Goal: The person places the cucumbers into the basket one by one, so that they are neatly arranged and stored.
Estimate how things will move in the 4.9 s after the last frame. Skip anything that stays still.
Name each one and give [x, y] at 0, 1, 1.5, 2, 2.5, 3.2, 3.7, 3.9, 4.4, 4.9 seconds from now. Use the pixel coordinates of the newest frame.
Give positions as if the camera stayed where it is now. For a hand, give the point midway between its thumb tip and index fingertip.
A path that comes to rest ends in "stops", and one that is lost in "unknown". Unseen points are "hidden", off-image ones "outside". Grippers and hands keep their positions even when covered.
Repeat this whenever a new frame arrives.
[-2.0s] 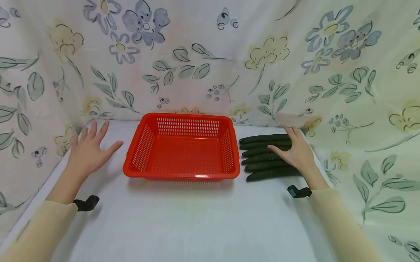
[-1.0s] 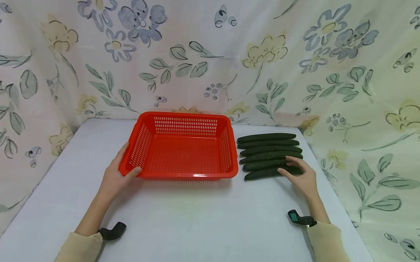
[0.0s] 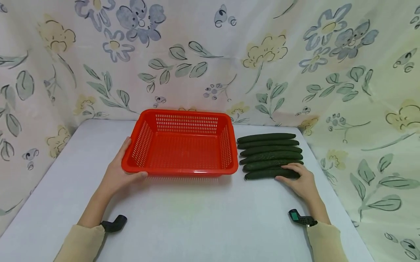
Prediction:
dark green cucumber: [276, 173] [277, 174] [277, 174] [277, 174] [277, 174] [278, 173] [276, 161] [275, 155] [267, 142] [255, 130]
right hand: [280, 174] [279, 175] [276, 175] [277, 173] [275, 174] [277, 173] [279, 161] [278, 155] [268, 142] [254, 129]

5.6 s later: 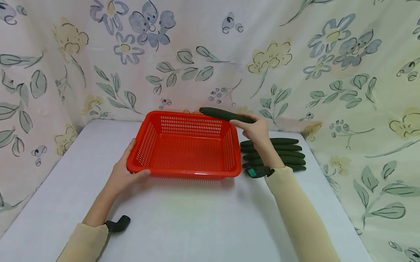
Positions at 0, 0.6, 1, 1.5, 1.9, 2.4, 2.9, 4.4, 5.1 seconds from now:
dark green cucumber: [232, 116] [205, 105] [192, 108] [187, 121] [192, 125] [192, 131] [193, 137] stops
right hand: [233, 117] [208, 105] [192, 108] [185, 120] [191, 124] [191, 128] [192, 132] [215, 119] [278, 156]

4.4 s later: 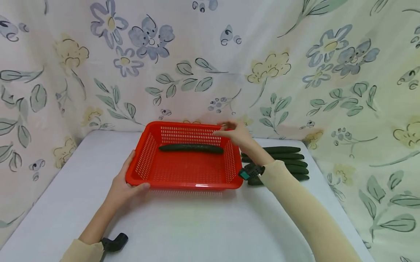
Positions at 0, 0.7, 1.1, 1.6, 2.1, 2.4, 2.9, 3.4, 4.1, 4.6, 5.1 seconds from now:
dark green cucumber: [297, 177] [297, 177] [297, 177] [274, 182] [277, 187] [278, 187] [277, 189] [279, 190] [278, 184] [281, 177] [274, 163]
right hand: [215, 129] [280, 164] [284, 172] [281, 172] [279, 175] [279, 177] [278, 180] [277, 181] [279, 177] [283, 171] [280, 159]

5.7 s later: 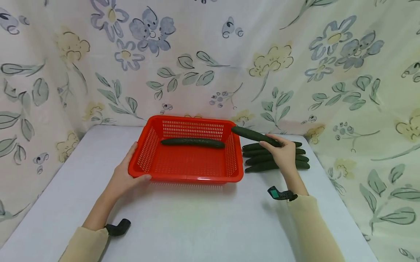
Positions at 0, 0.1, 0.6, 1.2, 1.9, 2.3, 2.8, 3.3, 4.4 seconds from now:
dark green cucumber: [262, 138] [260, 137] [240, 128] [220, 117] [202, 112] [194, 115] [191, 124] [192, 134] [192, 142]
right hand: [262, 138] [260, 136] [242, 127] [220, 115] [201, 111] [194, 114] [190, 123] [189, 133] [188, 141]

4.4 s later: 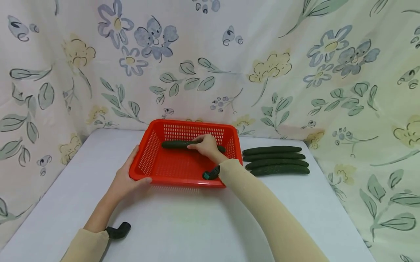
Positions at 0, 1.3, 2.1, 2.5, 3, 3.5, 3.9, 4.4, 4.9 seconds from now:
right hand: [189, 144] [192, 148] [206, 129] [234, 136] [262, 149] [275, 159] [280, 163] [277, 168] [277, 171]

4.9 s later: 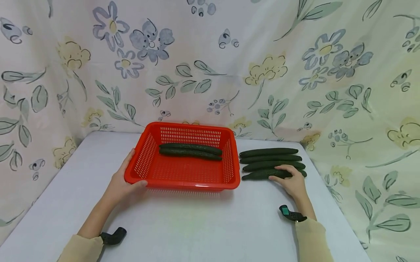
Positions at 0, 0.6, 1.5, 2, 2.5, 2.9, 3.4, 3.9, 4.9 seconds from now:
dark green cucumber: [274, 173] [274, 174] [273, 173] [272, 171] [273, 161] [269, 151] [265, 144] [250, 136] [217, 125]
right hand: [274, 173] [272, 176] [271, 174] [272, 172] [274, 161] [273, 151] [269, 143] [253, 134] [219, 122]

